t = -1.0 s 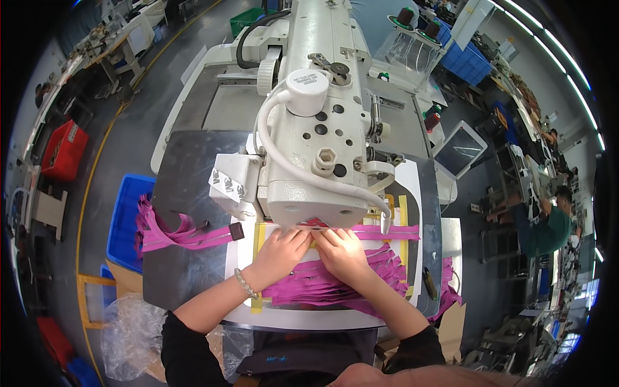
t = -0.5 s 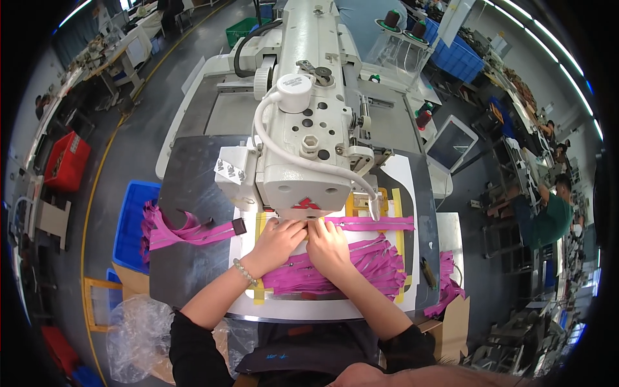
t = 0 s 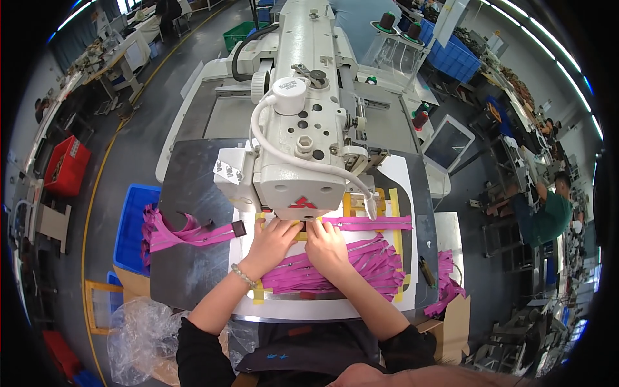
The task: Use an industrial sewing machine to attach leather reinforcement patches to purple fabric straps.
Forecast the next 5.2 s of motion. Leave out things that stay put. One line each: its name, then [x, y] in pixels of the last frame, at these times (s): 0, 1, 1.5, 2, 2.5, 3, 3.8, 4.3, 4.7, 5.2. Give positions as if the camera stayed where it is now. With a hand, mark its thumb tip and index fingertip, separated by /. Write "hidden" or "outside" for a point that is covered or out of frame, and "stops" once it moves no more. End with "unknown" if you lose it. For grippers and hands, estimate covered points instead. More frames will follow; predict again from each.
purple zipper strap with dark leather patch: [360, 223] [359, 222] [358, 221] [356, 212] [354, 209] [353, 210] [375, 223] [359, 226] [361, 229] [355, 260]
left hand: [296, 242]/[301, 225] [295, 240]/[303, 224] [291, 240]/[300, 224] [277, 233]/[274, 219] [281, 215]/[289, 199] [288, 237]/[271, 212] [292, 244]/[277, 217] [290, 244]/[281, 224] [296, 244]/[288, 227] [298, 248]/[302, 234]
right hand: [312, 240]/[311, 224] [316, 242]/[312, 231] [317, 245]/[311, 229] [317, 237]/[313, 226] [324, 235]/[319, 225] [320, 234]/[320, 226] [325, 231]/[321, 222] [332, 214]/[339, 202] [332, 225]/[340, 223] [335, 260]/[342, 262]

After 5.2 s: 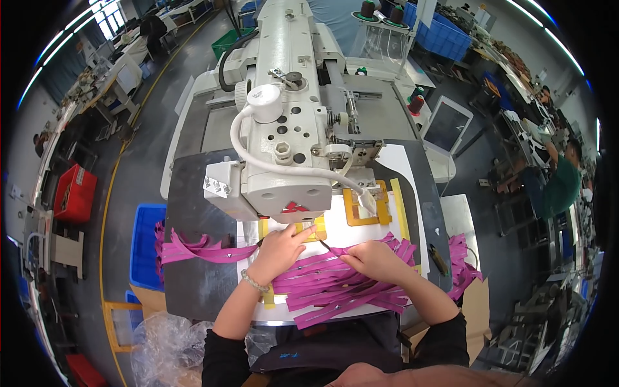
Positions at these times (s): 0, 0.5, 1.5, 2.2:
purple zipper strap with dark leather patch: [363, 255] [366, 236] [264, 291] [222, 259]
left hand: [305, 249]/[307, 235] [306, 243]/[311, 223] [272, 261]/[265, 243] [211, 273]/[217, 276]
right hand: [342, 258]/[349, 259] [357, 238]/[361, 241] [279, 329]/[262, 307] [336, 326]/[329, 320]

